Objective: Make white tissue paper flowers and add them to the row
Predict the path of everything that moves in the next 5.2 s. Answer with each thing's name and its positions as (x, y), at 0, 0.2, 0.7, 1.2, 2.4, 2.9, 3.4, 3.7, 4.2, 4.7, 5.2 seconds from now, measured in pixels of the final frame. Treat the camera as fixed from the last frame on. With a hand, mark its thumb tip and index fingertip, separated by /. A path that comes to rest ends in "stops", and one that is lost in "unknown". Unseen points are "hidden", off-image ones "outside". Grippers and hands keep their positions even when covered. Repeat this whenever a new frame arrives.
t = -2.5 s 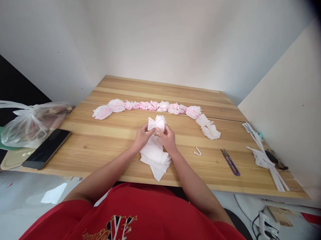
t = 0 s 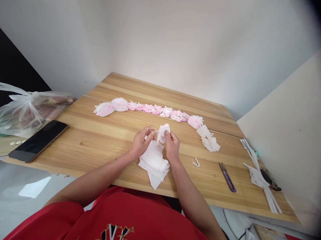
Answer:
left hand: (153, 132)/(155, 130) (154, 133)/(153, 130) (154, 134)/(155, 133) (147, 131)/(152, 132) (154, 134)/(155, 133) (155, 134)/(154, 133) (154, 135)/(155, 137) (155, 133)/(150, 140) (149, 127)/(149, 135) (153, 131)/(150, 136) (151, 129)/(149, 134)
right hand: (167, 132)/(166, 140) (165, 133)/(166, 142) (161, 134)/(161, 142) (161, 134)/(161, 141) (160, 136)/(156, 135) (157, 135)/(156, 137) (160, 134)/(159, 133) (159, 135)/(158, 141) (159, 134)/(158, 136) (162, 133)/(160, 137) (171, 131)/(171, 124)

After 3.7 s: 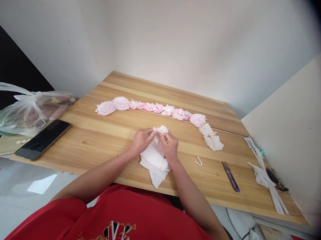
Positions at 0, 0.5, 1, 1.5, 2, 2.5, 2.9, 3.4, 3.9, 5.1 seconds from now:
white tissue paper flower: (160, 133) (158, 131) (159, 131) (159, 129) (158, 132) (154, 131) (156, 132) (160, 132) (157, 131) (158, 130)
left hand: (156, 132)/(151, 139) (151, 126)/(150, 134) (154, 130)/(151, 135) (153, 127)/(151, 133) (154, 130)/(155, 134) (154, 130)/(153, 131) (156, 130)/(156, 131) (151, 122)/(158, 130) (154, 128)/(152, 130) (155, 129)/(155, 127)
right hand: (160, 134)/(160, 140) (161, 133)/(159, 135) (164, 131)/(161, 136) (172, 130)/(172, 123) (163, 133)/(161, 128) (167, 131)/(165, 125) (163, 131)/(161, 131) (166, 131)/(164, 132) (167, 130)/(165, 126) (163, 133)/(160, 131)

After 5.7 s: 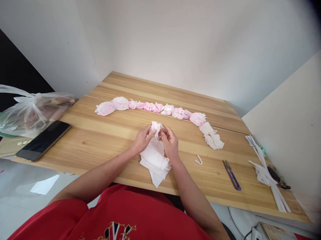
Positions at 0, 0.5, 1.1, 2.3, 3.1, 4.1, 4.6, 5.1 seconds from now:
white tissue paper flower: (156, 129) (157, 127) (156, 127) (160, 128) (165, 130) (173, 113) (182, 105) (189, 94)
left hand: (156, 130)/(156, 132) (155, 130)/(154, 127) (154, 128)/(153, 130) (152, 126)/(157, 126) (161, 134)/(155, 144) unknown
right hand: (161, 132)/(161, 124) (161, 133)/(164, 123) (158, 134)/(161, 123) (160, 132)/(164, 122) (159, 146)/(151, 140) (169, 116)/(167, 120) (178, 103)/(176, 109) (187, 91)/(181, 98)

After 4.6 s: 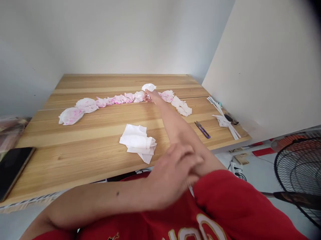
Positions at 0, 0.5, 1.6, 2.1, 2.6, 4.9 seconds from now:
white tissue paper flower: (149, 88) (151, 76) (152, 83) (136, 95) (135, 104) (129, 112)
left hand: (199, 173)/(201, 162) (208, 204)/(217, 196) (141, 105)/(143, 107) (137, 101)/(138, 105) (132, 109)/(133, 111) unknown
right hand: (145, 88)/(145, 93) (148, 74)/(146, 82) (149, 81)/(143, 87) (133, 98)/(133, 102) (139, 107)/(137, 105) (137, 111)/(133, 112)

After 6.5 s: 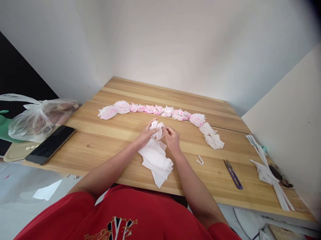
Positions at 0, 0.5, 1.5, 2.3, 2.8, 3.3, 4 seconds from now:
right hand: (163, 128)/(161, 130) (164, 127)/(162, 133) (167, 127)/(165, 124) (164, 129)/(161, 129) (163, 129)/(161, 130) (164, 129)/(159, 130) (162, 130)/(158, 131)

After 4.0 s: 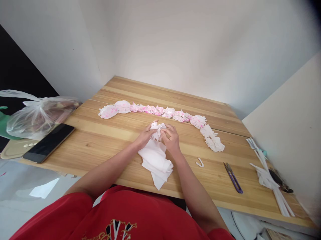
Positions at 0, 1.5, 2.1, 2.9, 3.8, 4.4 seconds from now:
left hand: (158, 130)/(158, 120) (153, 124)/(155, 118) (151, 122)/(154, 119) (154, 123)/(157, 119) (157, 126)/(160, 123) (156, 125)/(157, 120)
right hand: (162, 131)/(159, 132) (161, 131)/(161, 132) (170, 128)/(169, 124) (162, 133)/(159, 127) (169, 127)/(166, 129) (167, 129)/(164, 129)

